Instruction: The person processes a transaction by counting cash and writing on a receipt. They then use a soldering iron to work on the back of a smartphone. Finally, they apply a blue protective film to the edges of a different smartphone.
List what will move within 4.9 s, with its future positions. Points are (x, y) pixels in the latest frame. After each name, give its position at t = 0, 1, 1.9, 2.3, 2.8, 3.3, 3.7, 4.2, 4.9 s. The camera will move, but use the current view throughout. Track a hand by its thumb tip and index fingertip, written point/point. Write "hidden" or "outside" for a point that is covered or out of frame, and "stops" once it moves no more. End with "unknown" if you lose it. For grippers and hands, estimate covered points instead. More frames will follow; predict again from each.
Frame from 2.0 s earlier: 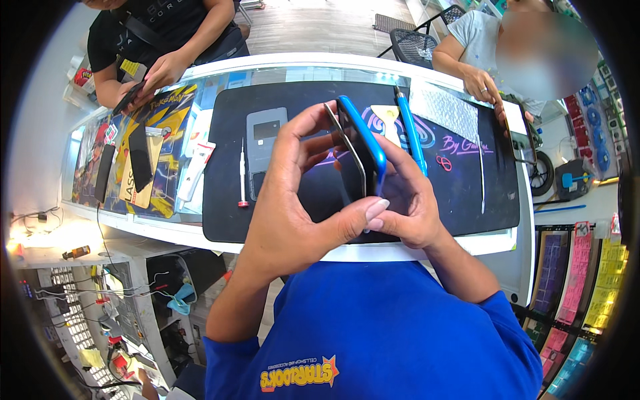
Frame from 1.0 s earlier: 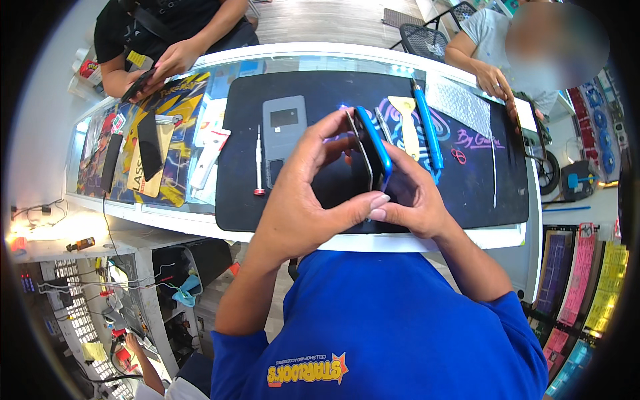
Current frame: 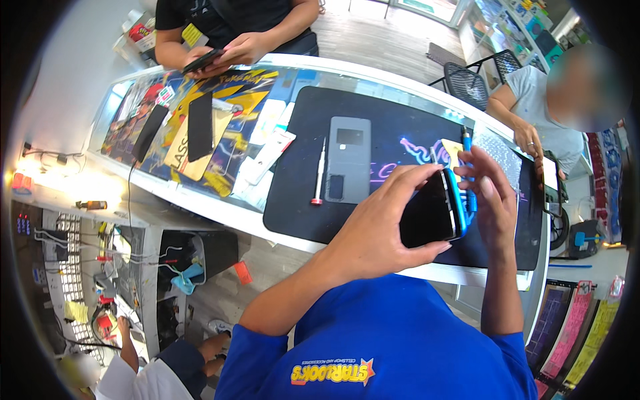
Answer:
blue smartphone with black screen: (433, 208) (445, 217) (470, 211) (468, 198) (469, 193) (469, 190) (470, 192) (464, 196) (463, 199)
white glue tube: (268, 156) (483, 71) (558, 188) (547, 187) (536, 186) (533, 185) (527, 182) (531, 182) (548, 181)
left hand: (440, 249)/(440, 166) (445, 250)/(456, 177) (461, 244)/(477, 175) (465, 233)/(471, 164) (467, 228)/(468, 161) (467, 224)/(465, 158) (466, 224)/(466, 158) (466, 228)/(465, 162) (464, 231)/(465, 160)
right hand: (483, 184)/(469, 145) (494, 116)/(483, 69) (608, 159)/(582, 174) (598, 148)/(573, 180) (582, 132)/(563, 166) (572, 118)/(555, 164) (562, 101)/(552, 153) (548, 103)/(533, 156) (585, 121)/(570, 156)

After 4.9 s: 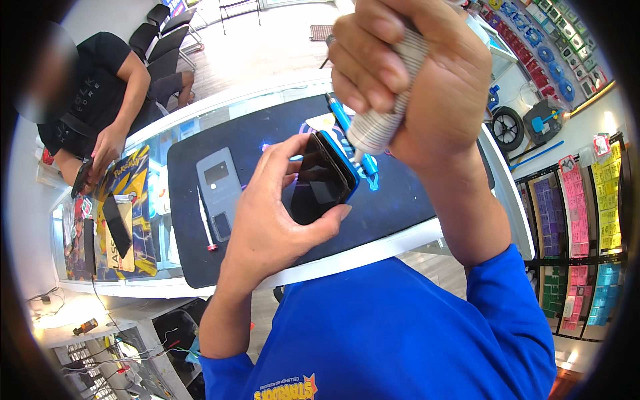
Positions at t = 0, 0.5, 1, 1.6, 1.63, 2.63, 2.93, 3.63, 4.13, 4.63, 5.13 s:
blue smartphone with black screen: (324, 178) (318, 155) (273, 179) (256, 183) (258, 185) (268, 168) (273, 156) (282, 143) (286, 146) (276, 139) (272, 119)
white glue tube: (387, 100) (422, 100) hidden hidden hidden (316, 214) (318, 204) (321, 203) (322, 213) (389, 136) (183, 246)
left hand: (343, 212)/(308, 137) (341, 193)/(303, 128) (276, 179)/(244, 141) (227, 192)/(222, 162) (229, 191)/(224, 162) (280, 247)/(257, 181) (298, 240)/(275, 175) (298, 234)/(270, 169) (296, 238)/(276, 175) (296, 240)/(272, 166) (304, 232)/(268, 147)
right hand: outside/(395, 42) (451, 45)/(459, 71) (314, 42)/(304, 69) (280, 185)/(284, 163) (280, 188)/(282, 165) (267, 204)/(271, 181) (273, 212)/(273, 177) (282, 205)/(279, 159) (284, 204)/(282, 153) (447, 27)/(341, 56) unknown

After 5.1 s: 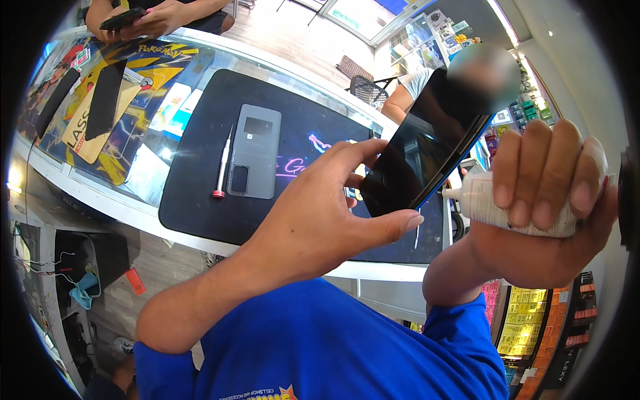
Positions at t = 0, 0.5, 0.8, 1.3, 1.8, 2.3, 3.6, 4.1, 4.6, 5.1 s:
blue smartphone with black screen: (426, 145) (435, 144) (449, 140) (454, 142) (456, 145) (458, 149) (451, 148) (456, 144) (426, 133) (428, 141)
white glue tube: (520, 203) (521, 196) (541, 181) (557, 159) (570, 158) (578, 142) (575, 123) (583, 127) (486, 180) (534, 211)
left hand: (417, 224)/(377, 150) (430, 219)/(386, 136) (441, 217)/(396, 140) (440, 219)/(398, 144) (442, 221)/(401, 143) (441, 230)/(399, 148) (435, 222)/(400, 145) (438, 223)/(399, 145) (413, 214)/(372, 136) (423, 218)/(379, 153)
right hand: (613, 188)/(580, 217) (612, 138)/(563, 193) unknown

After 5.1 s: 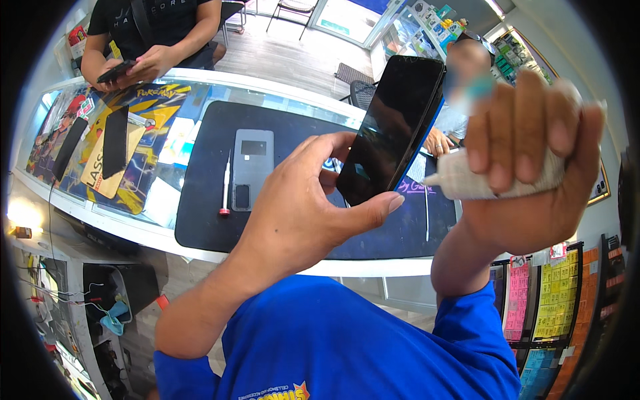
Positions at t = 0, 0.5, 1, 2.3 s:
white glue tube: (497, 172) (444, 185) (467, 190) (399, 189)
left hand: (397, 204)/(353, 151) (393, 201)/(349, 144) (413, 208)/(365, 161) (395, 204)/(345, 151)
right hand: (597, 116)/(564, 159) (549, 84)/(486, 155) (569, 104)/(493, 136) (404, 138)/(353, 138)

